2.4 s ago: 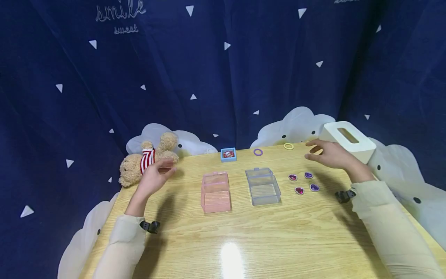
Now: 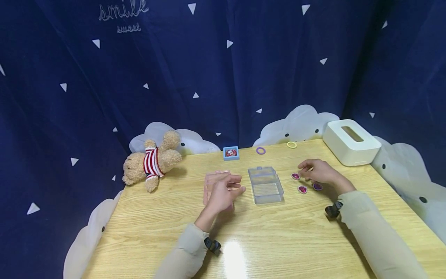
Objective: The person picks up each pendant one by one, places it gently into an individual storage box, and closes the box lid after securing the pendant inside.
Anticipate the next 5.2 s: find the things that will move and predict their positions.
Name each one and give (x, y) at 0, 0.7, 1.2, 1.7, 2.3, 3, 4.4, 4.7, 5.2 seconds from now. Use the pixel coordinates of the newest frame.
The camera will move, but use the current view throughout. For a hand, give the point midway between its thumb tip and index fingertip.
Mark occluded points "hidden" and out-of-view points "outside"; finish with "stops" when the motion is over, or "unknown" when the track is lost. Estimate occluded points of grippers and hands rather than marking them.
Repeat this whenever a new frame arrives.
magenta heart pendant: (295, 176) (295, 176) (295, 176) (295, 176) (294, 174) (280, 173) (267, 190) stops
left hand: (245, 183) (254, 187) (257, 188) stops
right hand: (300, 171) (298, 174) (296, 176) (296, 176) (294, 175) (282, 175) (270, 190) (270, 189) (276, 180)

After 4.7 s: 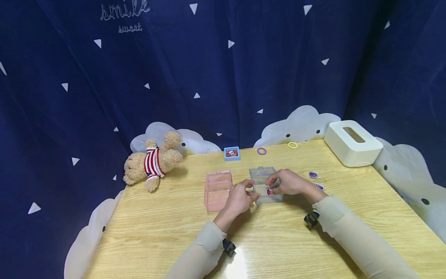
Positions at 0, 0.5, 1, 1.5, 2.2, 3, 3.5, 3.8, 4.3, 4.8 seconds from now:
magenta heart pendant: (303, 190) (303, 190) (303, 190) (303, 190) (303, 189) (300, 183) (291, 178) (284, 178) (273, 182) (269, 188)
right hand: (271, 190) (276, 180) (289, 177) (300, 184) (303, 190) (299, 184) (292, 180) (285, 179) (274, 184) (272, 189)

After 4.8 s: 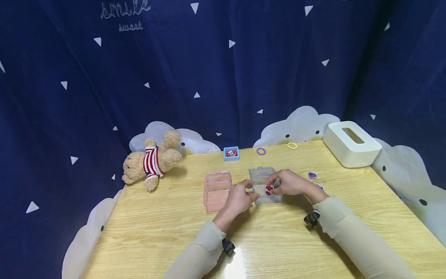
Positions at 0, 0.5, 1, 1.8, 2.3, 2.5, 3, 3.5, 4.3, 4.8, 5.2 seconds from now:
magenta heart pendant: (269, 188) (263, 198) stops
left hand: (258, 187) (258, 188) (258, 188) (241, 184) (222, 184) (215, 186) (205, 190) (207, 195) stops
right hand: (271, 190) (271, 190) (273, 186) (287, 171) (297, 168) (301, 167) (308, 168) (312, 171) (311, 175) (311, 175) (307, 172)

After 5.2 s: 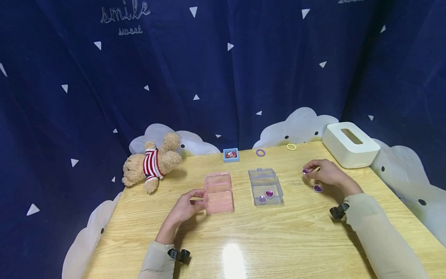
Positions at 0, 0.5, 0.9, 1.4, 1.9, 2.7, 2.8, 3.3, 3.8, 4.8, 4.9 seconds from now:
purple heart pendant: (306, 171) (296, 169) (284, 170) (262, 175) (242, 181) (224, 195) (224, 196) (223, 198) (227, 204) stops
right hand: (306, 173) (296, 171) (284, 172) (264, 177) (243, 183) (226, 197) (225, 198) (224, 200) (224, 199) (236, 186) (239, 184)

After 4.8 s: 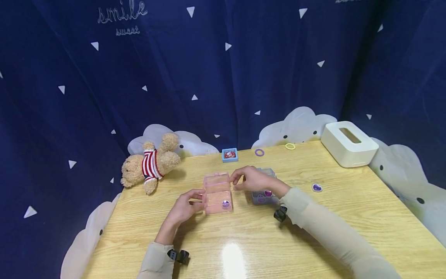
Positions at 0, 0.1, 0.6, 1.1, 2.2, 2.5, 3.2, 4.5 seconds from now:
purple heart pendant: (317, 188) (317, 188) (317, 188) (317, 188) (317, 188) (317, 188) (316, 187) (306, 178)
right hand: (235, 186) (237, 184) (255, 178) (273, 176) (307, 181) (314, 183) (316, 188) (308, 180)

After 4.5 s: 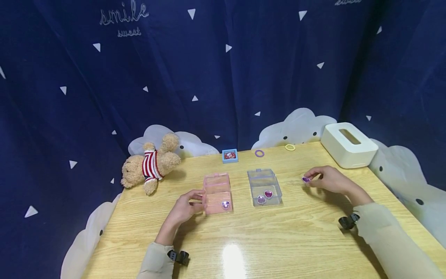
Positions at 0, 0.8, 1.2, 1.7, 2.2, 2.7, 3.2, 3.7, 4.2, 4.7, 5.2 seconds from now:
purple heart pendant: (306, 179) (274, 175) (256, 179) (237, 186) (225, 191) (220, 195) (217, 201) stops
right hand: (308, 181) (276, 176) (258, 181) (239, 187) (227, 193) (223, 198) (223, 197) (224, 195) (226, 185) (227, 180) (229, 179)

